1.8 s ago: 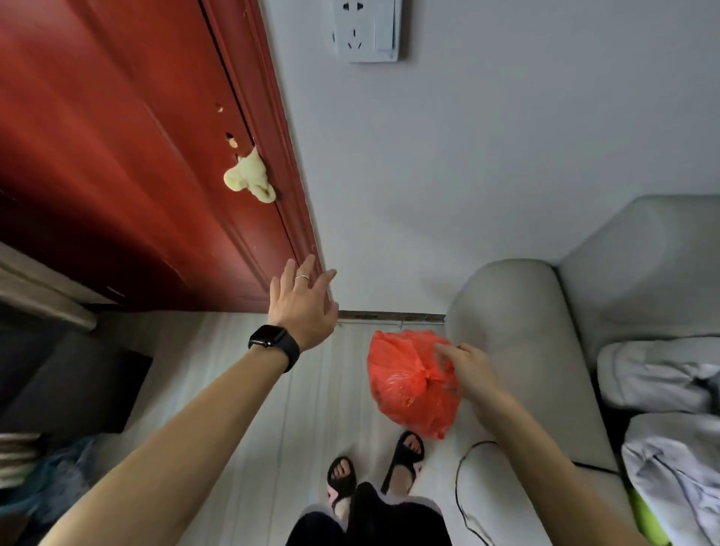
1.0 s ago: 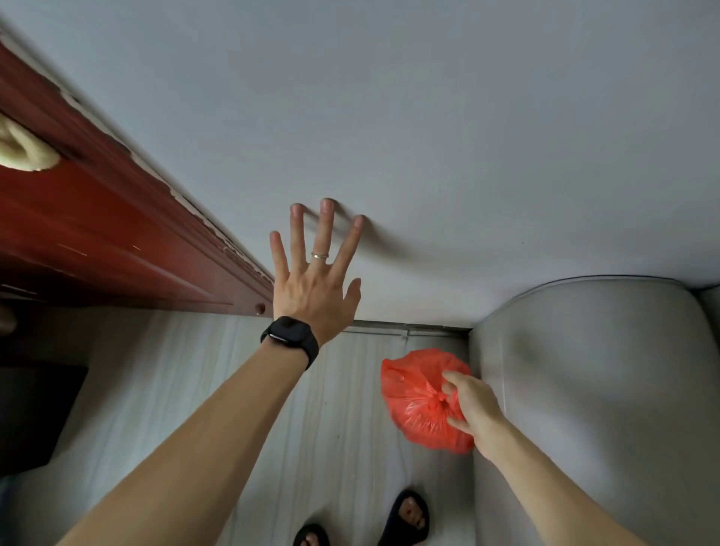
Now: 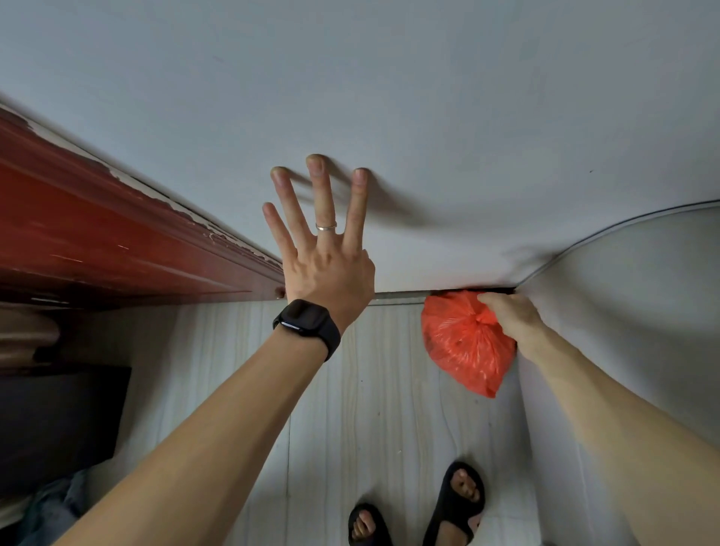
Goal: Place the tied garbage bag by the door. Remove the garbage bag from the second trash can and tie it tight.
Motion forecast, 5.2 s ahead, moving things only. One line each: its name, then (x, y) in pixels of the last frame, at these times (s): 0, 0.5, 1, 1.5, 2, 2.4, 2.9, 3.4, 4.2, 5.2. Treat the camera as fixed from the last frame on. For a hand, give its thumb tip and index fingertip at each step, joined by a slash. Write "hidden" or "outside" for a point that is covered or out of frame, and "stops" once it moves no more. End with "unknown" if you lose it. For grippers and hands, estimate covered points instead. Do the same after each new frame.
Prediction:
tied red plastic garbage bag: (468, 340) (464, 350) (470, 422) (470, 422) hidden hidden hidden hidden hidden hidden
left hand: (348, 252)/(353, 169) (343, 266)/(357, 175) (147, 271)/(168, 166) unknown
right hand: (477, 295)/(478, 307) (467, 336)/(479, 350) (402, 304)/(370, 201) unknown

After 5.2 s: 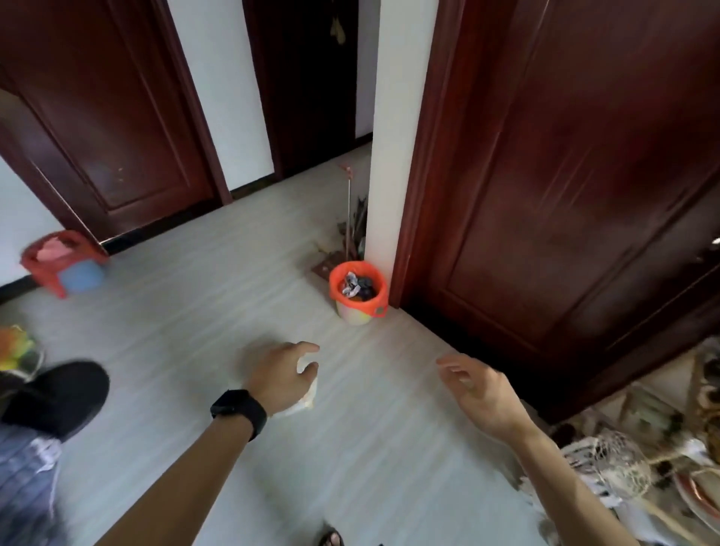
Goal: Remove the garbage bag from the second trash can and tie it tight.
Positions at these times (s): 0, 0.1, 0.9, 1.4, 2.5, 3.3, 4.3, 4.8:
left hand: (315, 368)/(317, 355) (319, 326)/(322, 317) (341, 198)/(342, 198) (342, 210)/(347, 211) (358, 263)/(360, 262) (355, 266)/(356, 264) (335, 274)/(334, 271) (333, 281)/(328, 283)
right hand: (441, 373)/(434, 366) (435, 333)/(429, 329) (393, 202)/(391, 203) (378, 222)/(381, 222) (383, 276)/(381, 277) (365, 283)/(366, 275) (374, 293)/(379, 293) (372, 294)/(384, 297)

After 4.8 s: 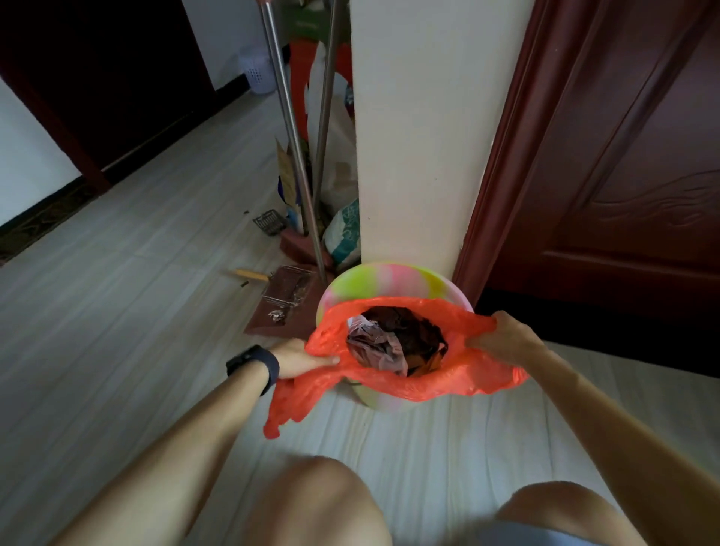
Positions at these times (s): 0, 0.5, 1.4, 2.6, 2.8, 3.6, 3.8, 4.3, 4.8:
red plastic garbage bag with handles: (396, 351) (395, 340) (383, 327) (403, 336) (399, 317) (712, 250) outside (616, 420) (613, 428)
left hand: (344, 359)/(328, 367) (360, 295)/(342, 304) (373, 271)/(355, 291) (370, 285)/(370, 287) (333, 336)/(338, 328) (519, 217)/(508, 133) (679, 253)/(700, 127) (623, 304)/(603, 315) (701, 381)/(664, 378)
right hand: (466, 340)/(488, 330) (447, 285)/(443, 282) (417, 258)/(419, 252) (429, 282)/(427, 280) (439, 223)/(432, 219) outside outside outside (712, 297)/(681, 313)

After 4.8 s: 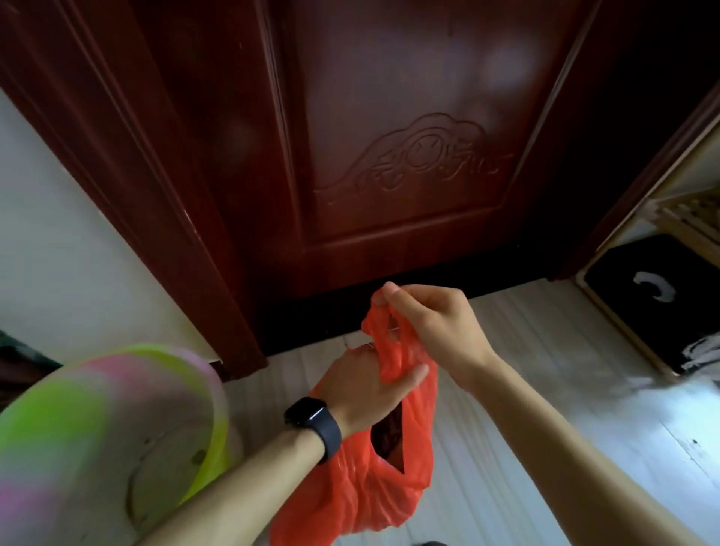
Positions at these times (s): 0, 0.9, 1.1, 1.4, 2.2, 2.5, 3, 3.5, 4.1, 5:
red plastic garbage bag with handles: (369, 462) (352, 426) (359, 431) (366, 435) (363, 431) (362, 429) (363, 434) (364, 437) (368, 439) (373, 444)
left hand: (422, 362)/(402, 368) (331, 328)/(323, 308) (346, 388)/(332, 345) (333, 342)/(341, 360) (315, 349)/(331, 357) (335, 355)/(346, 369) (334, 356)/(345, 380) (355, 364)/(358, 381) (377, 400)/(390, 393) (372, 377)/(363, 390)
right hand: (388, 283)/(375, 307) (394, 356)/(393, 381) (399, 353)/(393, 372) (387, 380)/(384, 394) (403, 354)/(392, 363) (390, 376)/(378, 378) (395, 368)/(387, 381) (403, 352)/(384, 371) (397, 360)/(381, 381) (379, 400)/(390, 397)

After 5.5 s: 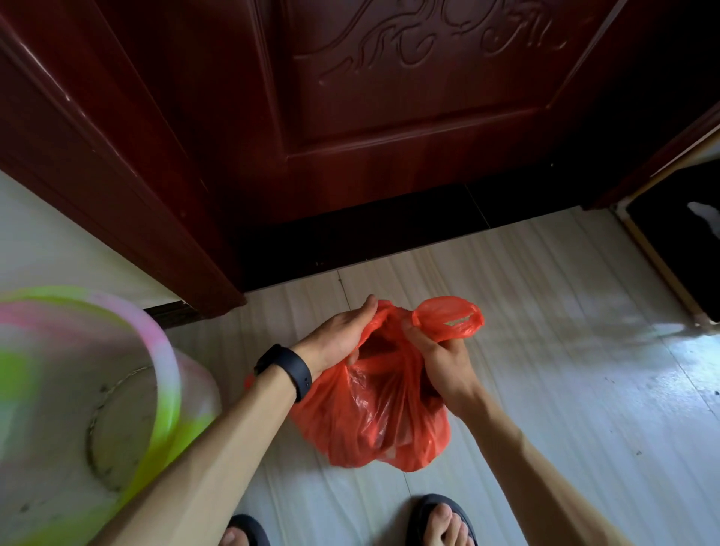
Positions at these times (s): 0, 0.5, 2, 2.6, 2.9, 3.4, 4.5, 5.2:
red plastic garbage bag with handles: (377, 403) (374, 408) (396, 428) (385, 439) (386, 437) (389, 442) (390, 468) (401, 468)
left hand: (379, 295)/(390, 306) (372, 304)/(381, 307) (366, 374)/(350, 368) (380, 369)/(379, 383) (389, 375)/(381, 365) (401, 380)/(394, 375) (408, 383)/(409, 383) (412, 382)/(420, 370)
right hand: (405, 321)/(397, 319) (404, 315)/(391, 323) (490, 415)/(475, 399) (409, 368)/(401, 369) (412, 372)/(406, 375) (419, 348)/(408, 375) (410, 403)/(413, 395) (420, 373)/(430, 369)

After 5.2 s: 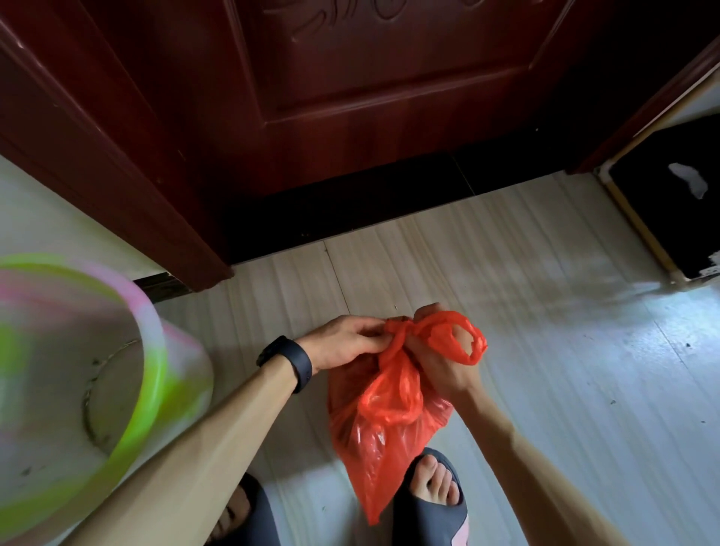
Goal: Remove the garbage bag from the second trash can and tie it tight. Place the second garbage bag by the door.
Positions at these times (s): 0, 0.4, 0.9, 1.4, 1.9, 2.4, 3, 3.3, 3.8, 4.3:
red plastic garbage bag with handles: (386, 419) (369, 398) (372, 345) (373, 342) (356, 345) (363, 333) (366, 328) (378, 314) hidden hidden
left hand: (395, 340)/(403, 329) (383, 308)/(380, 312) (317, 312)/(323, 304) (394, 324)/(395, 319) (347, 328)/(350, 321) (383, 339)/(353, 310) (371, 364)/(384, 304) (378, 343)/(390, 302) unknown
right hand: (403, 332)/(412, 326) (411, 319)/(396, 308) (444, 310)/(440, 336) (434, 303)/(432, 330) (410, 299)/(407, 325) (434, 279)/(421, 277) (421, 273)/(408, 275) (450, 319)/(439, 298) unknown

